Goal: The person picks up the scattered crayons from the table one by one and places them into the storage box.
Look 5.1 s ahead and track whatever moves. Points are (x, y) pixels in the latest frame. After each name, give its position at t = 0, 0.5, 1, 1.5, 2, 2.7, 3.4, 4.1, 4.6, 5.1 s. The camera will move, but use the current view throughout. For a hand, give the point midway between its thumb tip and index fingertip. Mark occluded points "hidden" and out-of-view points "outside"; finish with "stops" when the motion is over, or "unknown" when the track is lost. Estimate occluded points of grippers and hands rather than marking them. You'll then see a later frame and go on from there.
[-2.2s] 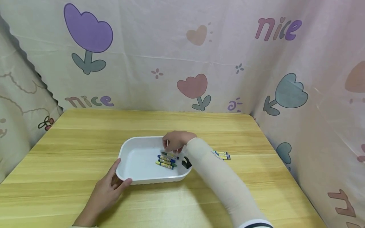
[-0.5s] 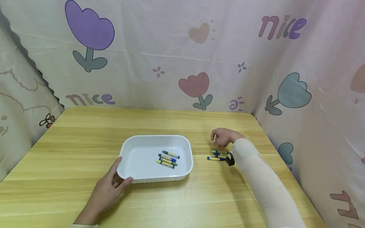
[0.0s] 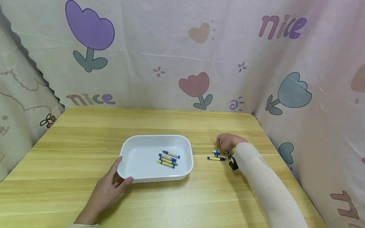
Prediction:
light blue crayon: (220, 152) (220, 152) (219, 149) (215, 142) (207, 139) (193, 137) (182, 139) (174, 145) (172, 150) (172, 152)
right hand: (217, 151) (218, 151) (218, 150) (211, 143) (202, 139) (188, 138) (176, 140) (167, 146) (167, 151) (168, 151)

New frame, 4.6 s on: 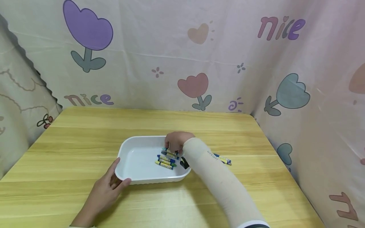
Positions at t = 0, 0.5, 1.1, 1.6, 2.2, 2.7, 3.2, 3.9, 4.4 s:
teal blue crayon: (221, 157) (221, 157) (221, 157) (221, 157) (221, 157) (221, 157) (221, 157) (221, 155) (213, 149)
right hand: (166, 152) (167, 152) (165, 148) (181, 137) (205, 143) (218, 151) (222, 158) (219, 156) (211, 150)

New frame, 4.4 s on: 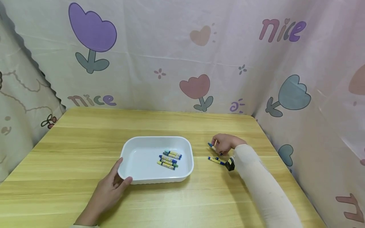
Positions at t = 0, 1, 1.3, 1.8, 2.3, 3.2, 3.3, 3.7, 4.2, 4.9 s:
teal blue crayon: (215, 149) (196, 139) (190, 138) (181, 142) (170, 148) (158, 161) (158, 161) (147, 172) stops
right hand: (213, 150) (192, 140) (186, 140) (175, 143) (164, 151) (154, 162) (154, 163) (156, 158) (169, 146) (205, 147)

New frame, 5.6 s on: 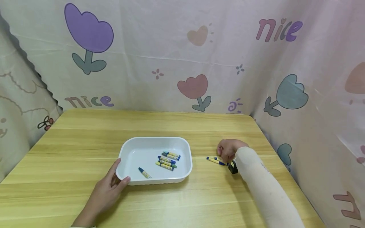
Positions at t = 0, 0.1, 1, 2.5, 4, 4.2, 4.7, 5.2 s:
purple crayon: (221, 161) (221, 161) (219, 150) (189, 141) (162, 165) (158, 175) stops
right hand: (220, 161) (220, 162) (215, 151) (183, 141) (157, 166) (156, 166) (162, 155) (183, 144)

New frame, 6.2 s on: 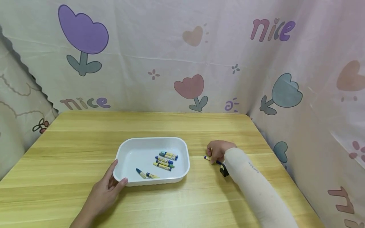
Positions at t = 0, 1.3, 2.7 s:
dark blue crayon: (213, 160) (194, 142) (150, 160)
right hand: (208, 162) (188, 143) (143, 162)

